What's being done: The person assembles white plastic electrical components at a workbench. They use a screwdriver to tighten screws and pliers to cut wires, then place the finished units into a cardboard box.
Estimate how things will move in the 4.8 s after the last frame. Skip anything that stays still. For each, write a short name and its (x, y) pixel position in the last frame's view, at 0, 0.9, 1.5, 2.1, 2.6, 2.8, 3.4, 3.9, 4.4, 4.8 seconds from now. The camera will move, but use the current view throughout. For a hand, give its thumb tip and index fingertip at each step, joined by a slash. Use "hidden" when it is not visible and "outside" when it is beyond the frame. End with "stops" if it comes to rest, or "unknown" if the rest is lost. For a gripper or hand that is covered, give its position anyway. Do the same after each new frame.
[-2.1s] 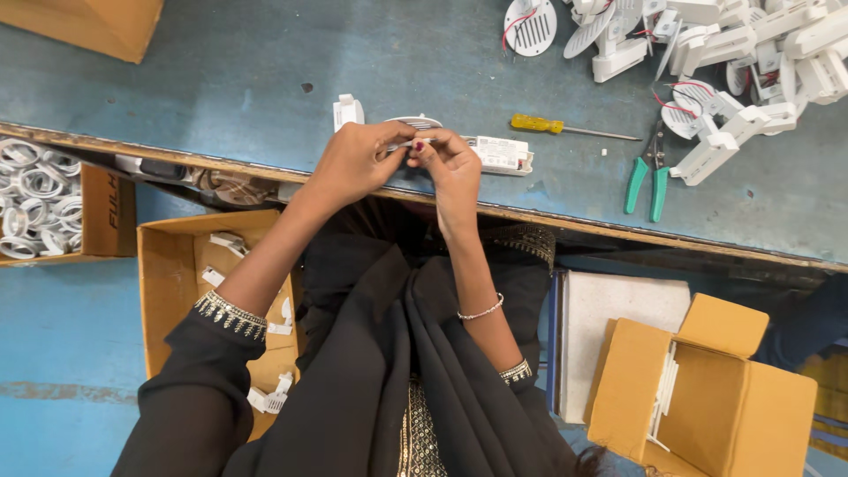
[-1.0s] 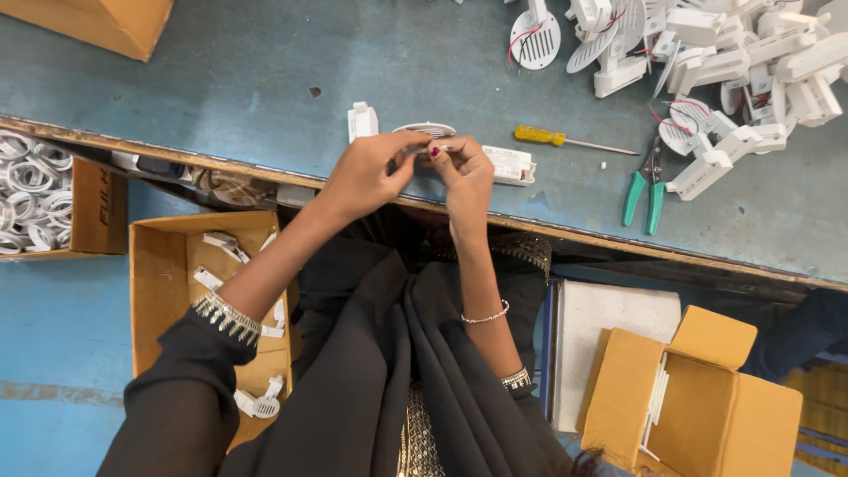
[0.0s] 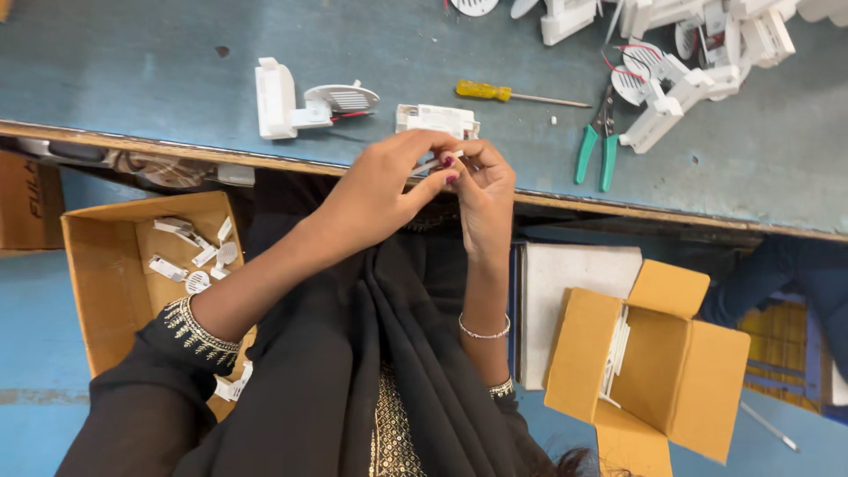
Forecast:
thin white sleeve tube: (437, 162) (427, 166) (420, 164) (417, 167) (419, 175) (419, 178) (411, 173) (387, 174) (407, 150) (429, 98)
green-handled cutting pliers: (600, 138) (602, 159) (430, 234) (430, 232) (427, 237) (429, 235) (429, 232) (547, 166) (579, 133) (579, 133)
left hand: (436, 166)/(438, 140) (418, 170)/(423, 175) (413, 166)/(411, 177) (409, 165)/(408, 176) (415, 174)/(413, 182) (416, 179)/(412, 185) (412, 176)/(407, 182) (384, 151)/(406, 148) (404, 149)/(405, 139) (356, 121)/(357, 96)
right hand: (452, 155)/(450, 152) (613, 155)/(602, 140) (422, 255)/(413, 210) (445, 280)/(417, 184) (443, 293)/(415, 185) (431, 243)/(416, 187) (439, 240)/(415, 189) (541, 162)/(556, 143) (401, 179)/(396, 170) (416, 108)/(412, 95)

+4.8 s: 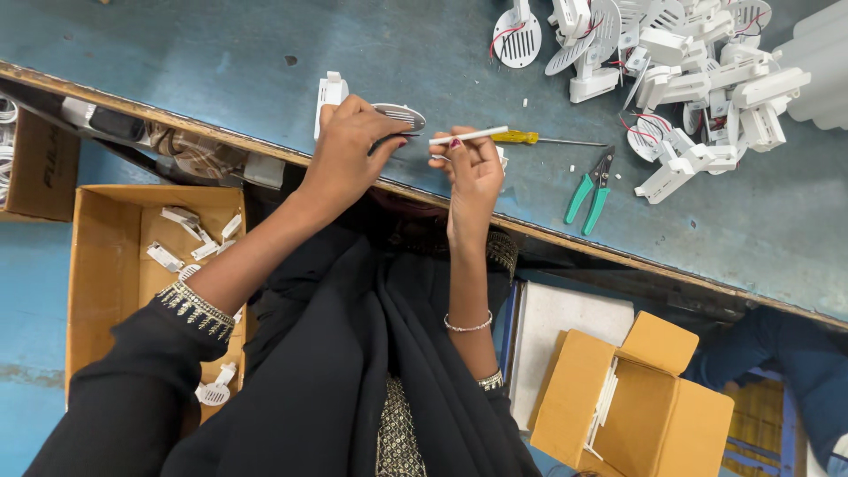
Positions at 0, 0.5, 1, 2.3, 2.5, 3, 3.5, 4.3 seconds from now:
thin white sleeve tube: (468, 135) (458, 129) (450, 124) (465, 120) (457, 118) (451, 129) (442, 127) (458, 120)
right hand: (455, 141)/(453, 130) (447, 134)/(445, 123) (441, 129)/(439, 116) (450, 129)/(449, 113) (442, 127)/(442, 107) (436, 134)/(434, 126) (430, 130)/(425, 124) (441, 122)/(439, 118)

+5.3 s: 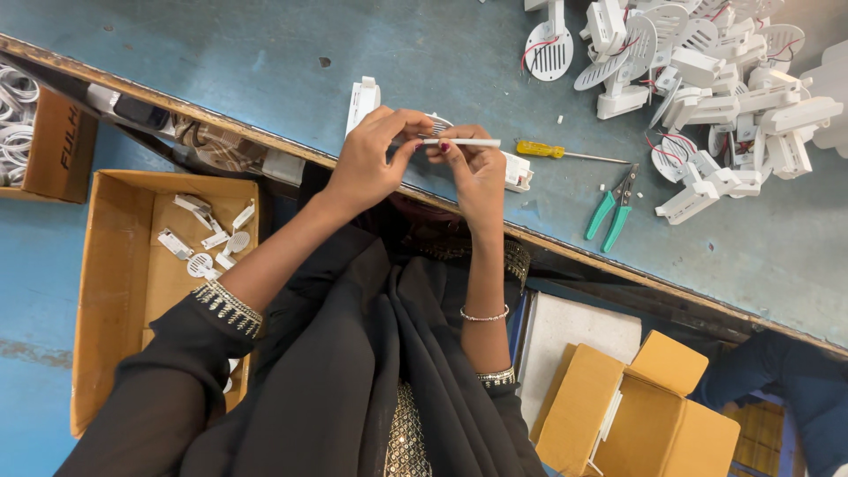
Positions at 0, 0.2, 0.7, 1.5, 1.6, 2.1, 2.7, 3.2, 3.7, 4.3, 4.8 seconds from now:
thin white sleeve tube: (461, 142) (458, 144) (440, 143) (430, 139) (430, 141) (428, 138) hidden hidden hidden hidden hidden
white fixture with slotted disc and wires: (383, 122) (388, 125) (389, 126) (394, 124) (394, 124) (393, 124) (388, 125) (401, 121) (402, 125) (399, 124) (428, 116)
left hand: (418, 142)/(423, 127) (391, 111)/(401, 104) (376, 98)/(392, 102) (383, 97)/(393, 108) (384, 97)/(393, 108) (384, 97)/(392, 106) (433, 150)/(440, 139) (443, 143)/(445, 134) (446, 156)/(442, 152) (443, 151)/(441, 144) (452, 164)/(449, 158)
right hand: (444, 141)/(441, 136) (436, 143)/(432, 133) (434, 148)/(430, 135) (420, 133)/(414, 140) (422, 135)/(417, 139) (424, 134)/(420, 135) (449, 153)/(446, 147) (450, 147)/(449, 142) (458, 162)/(460, 153) (454, 162)/(458, 155) (468, 163)/(473, 157)

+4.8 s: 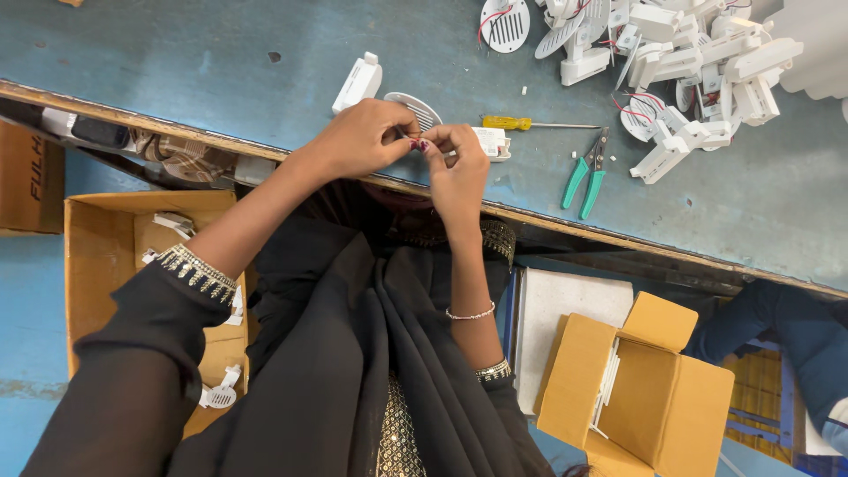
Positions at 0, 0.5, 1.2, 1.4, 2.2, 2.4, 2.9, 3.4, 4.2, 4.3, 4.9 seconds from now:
yellow-handled screwdriver: (531, 125) (531, 125) (531, 125) (531, 125) (531, 125) (531, 125) (552, 133) (461, 133) (459, 127) (458, 127) (446, 128)
white fixture with slotted disc and wires: (378, 98) (382, 99) (394, 87) (396, 87) (389, 87) (390, 88) (382, 95) (372, 91) (375, 88) (376, 87) (375, 78)
white rectangular LED driver: (477, 144) (477, 144) (477, 144) (477, 144) (460, 154) (441, 161) stops
left hand: (409, 145)/(406, 140) (426, 134)/(423, 131) (427, 132)/(427, 131) (425, 134)/(427, 132) (427, 131)/(423, 124) (427, 136)/(423, 129) (423, 140)/(417, 133) (420, 117)/(416, 111) (414, 112)/(413, 115) (416, 117)/(414, 118) (414, 117)/(415, 123)
right hand: (425, 142)/(428, 135) (438, 153)/(442, 136) (438, 137)/(442, 130) (440, 141)/(442, 135) (460, 156)/(460, 135) (494, 146)/(484, 125) (526, 128)/(527, 119) (436, 114)/(428, 116) (430, 121)/(434, 119) (429, 121)/(434, 119) (429, 120)/(438, 111)

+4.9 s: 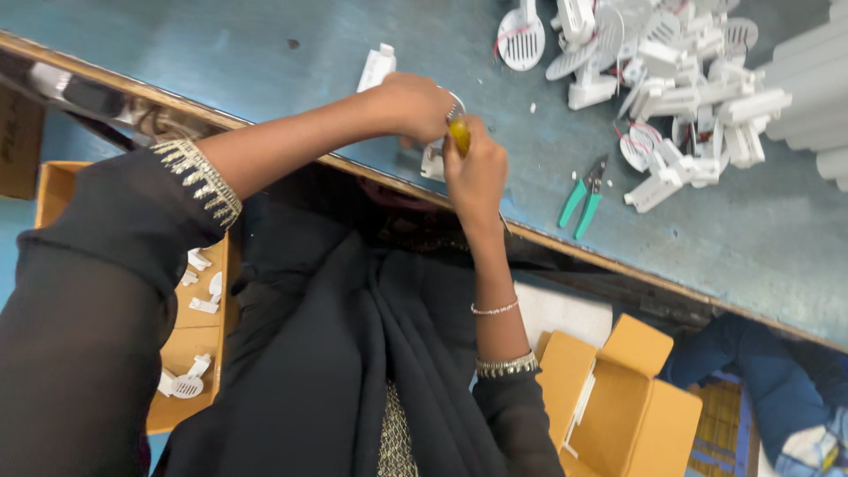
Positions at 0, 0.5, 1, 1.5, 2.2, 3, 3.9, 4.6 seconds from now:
yellow-handled screwdriver: (461, 140) (463, 138) (475, 149) (468, 155) (527, 151) (513, 148) (512, 145) (506, 145)
white fixture with slotted disc and wires: (395, 82) (395, 79) (384, 103) (379, 109) (376, 116) stops
left hand: (429, 126)/(429, 131) (452, 113)/(449, 123) (437, 143)/(437, 129) (423, 148)/(424, 136) stops
right hand: (447, 131)/(457, 123) (449, 122)/(459, 117) (450, 143)/(453, 144) (445, 150)/(447, 151) (637, 121)/(573, 163) (605, 115)/(554, 160) (592, 107)/(566, 151) (582, 102)/(561, 147)

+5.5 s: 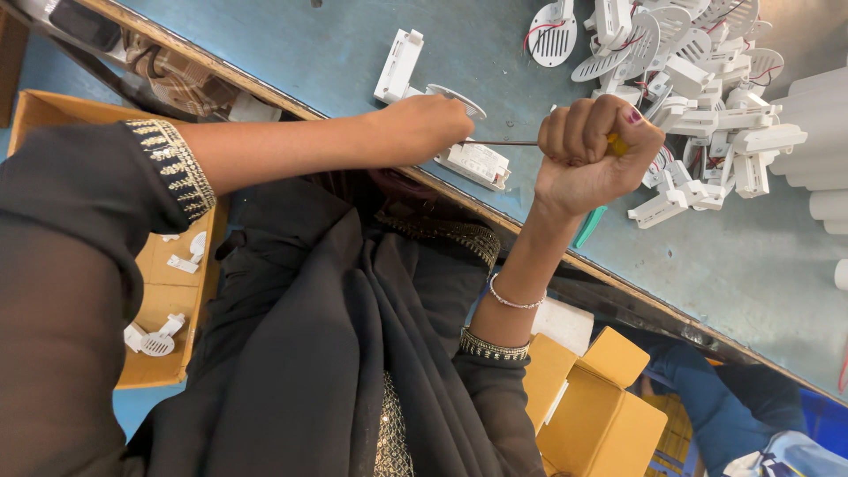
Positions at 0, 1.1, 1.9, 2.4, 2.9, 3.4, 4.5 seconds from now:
yellow-handled screwdriver: (551, 143) (552, 141) (547, 142) (553, 147) (562, 171) (556, 168) (542, 160)
white fixture with slotted disc and wires: (416, 83) (415, 80) (414, 86) (416, 85) (419, 94) (420, 98) (425, 108)
left hand: (438, 137)/(442, 134) (437, 129)/(437, 125) (448, 137)/(444, 138) (447, 135)/(449, 132) (440, 147)/(455, 135) (445, 149)/(449, 143) (459, 160)/(461, 151)
right hand: (638, 111)/(604, 153) (638, 108)/(604, 149) (633, 106)/(600, 148) (647, 120)/(608, 158) (657, 155)/(617, 189) (649, 143)/(611, 182) (637, 116)/(595, 160)

